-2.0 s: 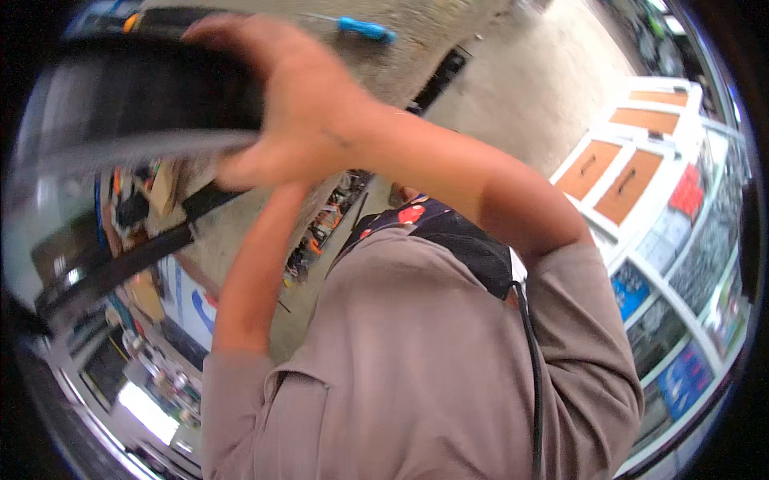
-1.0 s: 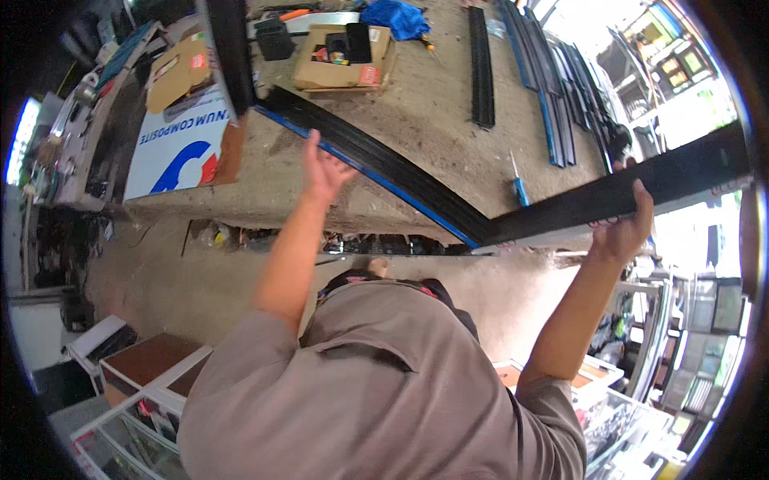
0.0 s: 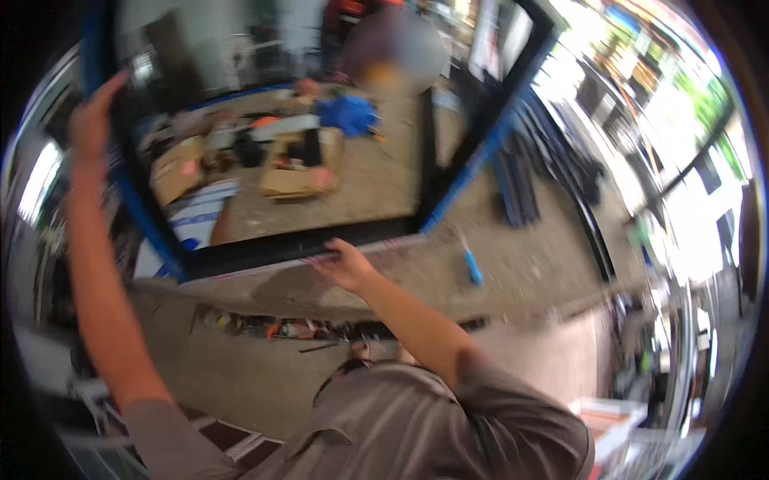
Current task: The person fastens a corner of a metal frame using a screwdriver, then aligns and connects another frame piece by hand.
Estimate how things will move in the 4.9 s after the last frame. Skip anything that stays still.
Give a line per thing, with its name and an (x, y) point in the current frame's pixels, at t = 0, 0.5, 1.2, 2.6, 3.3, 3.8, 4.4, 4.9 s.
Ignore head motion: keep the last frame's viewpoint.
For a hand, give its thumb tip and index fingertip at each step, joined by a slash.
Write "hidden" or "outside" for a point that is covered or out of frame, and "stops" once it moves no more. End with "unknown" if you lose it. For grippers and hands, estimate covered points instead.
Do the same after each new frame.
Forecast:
black aluminium frame with blue film: (306, 156) (272, 107) (247, 152) (251, 196) (159, 161) (139, 162) (138, 161) (133, 166)
left hand: (117, 96)/(123, 88) (180, 51)/(169, 52) (141, 121)/(141, 117) (195, 183)/(190, 169) (100, 175)/(138, 132) (102, 172)/(145, 135) (111, 170)/(145, 139) (112, 169)/(144, 145)
right hand: (327, 240)/(318, 245) (340, 212)/(348, 175) (335, 53)/(361, 15) (352, 17)/outside (225, 160)/(219, 86) (135, 172)/(164, 103) (131, 166)/(160, 112) (127, 181)/(149, 121)

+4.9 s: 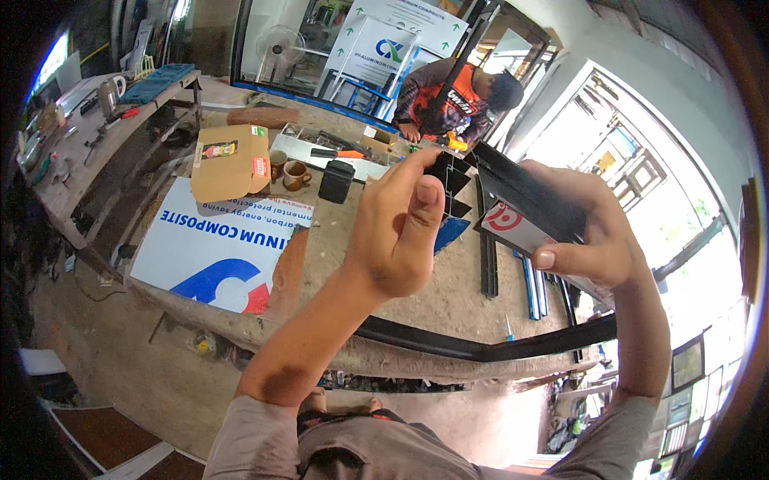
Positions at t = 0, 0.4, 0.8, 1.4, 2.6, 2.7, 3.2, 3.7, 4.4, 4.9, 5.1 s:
black aluminium frame with blue film: (511, 228) (505, 228) (483, 232) (498, 228) (490, 242) (490, 244) (492, 266) (486, 271) (506, 254) (477, 269) (463, 273)
left hand: (440, 180)/(441, 163) (422, 192)/(433, 165) (447, 209)/(441, 160) (452, 222)/(443, 174) (465, 268)/(437, 170) (444, 258)/(422, 152) (428, 284)/(406, 163) (436, 288)/(411, 164) (439, 288)/(417, 175) (478, 302)/(433, 189) (474, 303)/(429, 189)
right hand: (535, 263)/(524, 171) (523, 265)/(506, 179) (481, 266)/(480, 154) (501, 245)/(502, 158) (484, 273)/(488, 173) (488, 270)/(493, 167) (486, 290)/(500, 181) (477, 299)/(490, 185) (498, 290)/(493, 174) (491, 297)/(492, 182) (509, 298)/(504, 168)

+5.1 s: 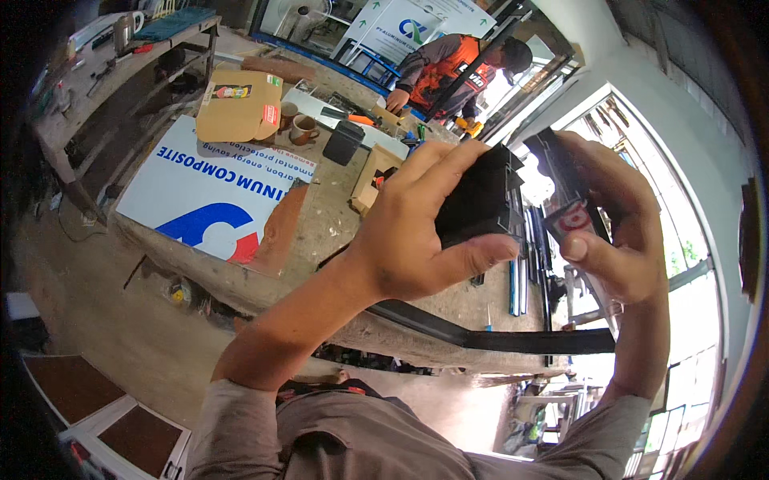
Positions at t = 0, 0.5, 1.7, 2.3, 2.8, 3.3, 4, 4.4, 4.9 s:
black aluminium frame with blue film: (505, 228) (506, 230) (514, 231) (502, 282) (528, 352) (584, 299) (523, 313) (499, 264) (537, 279)
left hand: (513, 259)/(479, 144) (514, 267)/(484, 148) (485, 242)/(473, 154) (427, 185)/(449, 144) (486, 355)/(487, 223) (620, 423)/(655, 384) (603, 290)/(604, 268) (559, 275)/(559, 241) (536, 309)/(626, 247)
right hand: (556, 253)/(552, 141) (534, 274)/(533, 155) (525, 296)/(537, 150) (576, 293)/(591, 222) unknown

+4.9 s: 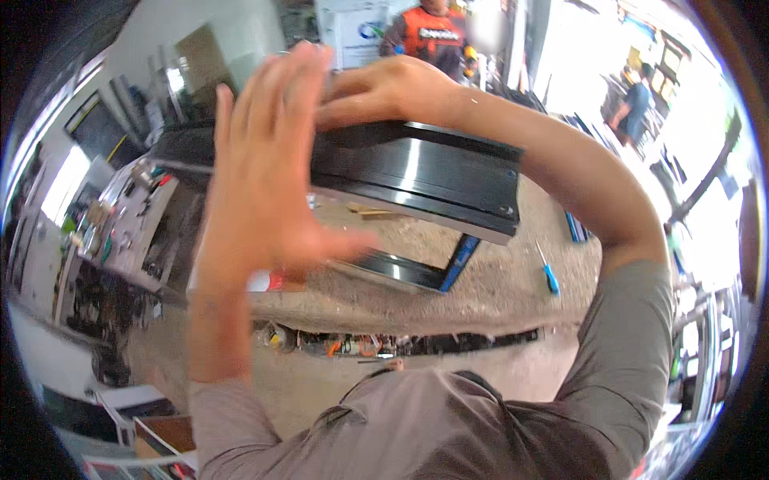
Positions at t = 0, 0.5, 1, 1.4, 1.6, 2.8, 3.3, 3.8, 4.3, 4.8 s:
black aluminium frame with blue film: (367, 192) (420, 155) (417, 157) (423, 153) (454, 148) (528, 136) (534, 138) (535, 134) (531, 133) (536, 139)
left hand: (349, 225)/(329, 89) (372, 172)/(371, 76) (376, 164)/(338, 86) (391, 162)/(350, 80) (427, 153)/(387, 74) (566, 171)/(539, 94) (561, 163)/(545, 97) (568, 151)/(543, 93) (573, 155)/(536, 94) (560, 175)/(540, 103)
right hand: (347, 117)/(304, 127) (541, 156)/(520, 93) (493, 185)/(499, 116) (501, 168)/(514, 114) (526, 162)/(536, 110) (533, 191)/(540, 124) (568, 182)/(537, 122) (560, 195)/(543, 123) (550, 200)/(540, 126) (552, 193)/(543, 123)

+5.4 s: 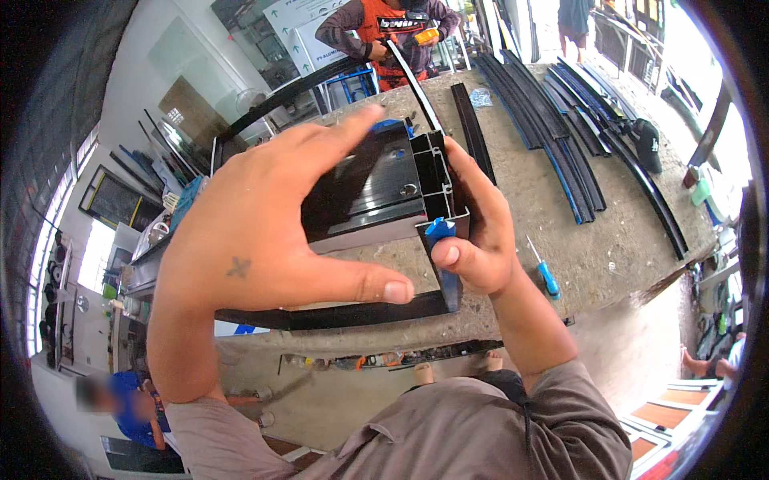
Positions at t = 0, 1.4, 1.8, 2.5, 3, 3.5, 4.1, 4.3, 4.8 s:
black aluminium frame with blue film: (354, 210) (356, 224) (361, 228) (329, 260) (321, 247) (322, 256) (270, 298) stops
left hand: (378, 288)/(360, 122) (369, 276)/(340, 145) (377, 274)/(348, 146) (346, 292)/(289, 166) (331, 275)/(274, 187) (344, 277)/(284, 185) (386, 254)/(317, 199) (396, 255)/(327, 200) (391, 248)/(324, 193)
right hand: (441, 271)/(440, 139) (453, 249)/(456, 144) (469, 249)/(476, 153) (488, 322)/(523, 158) outside/(655, 472) unknown

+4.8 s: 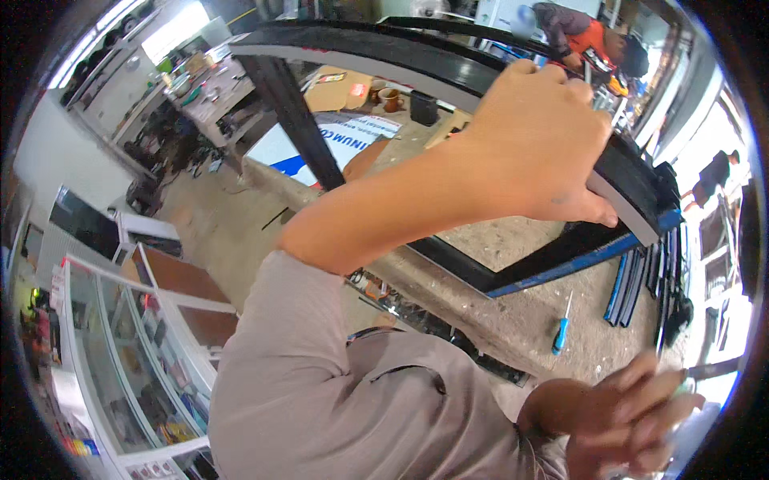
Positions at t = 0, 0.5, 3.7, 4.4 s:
black aluminium frame with blue film: (445, 150) (574, 180) (561, 194) (562, 203)
left hand: (599, 209)/(581, 132) (595, 217)/(612, 125) (605, 249)/(633, 126) (597, 273)/(630, 141)
right hand: (629, 462)/(646, 444) (645, 258)/(659, 184) (612, 277)/(631, 195) (605, 295)/(629, 205)

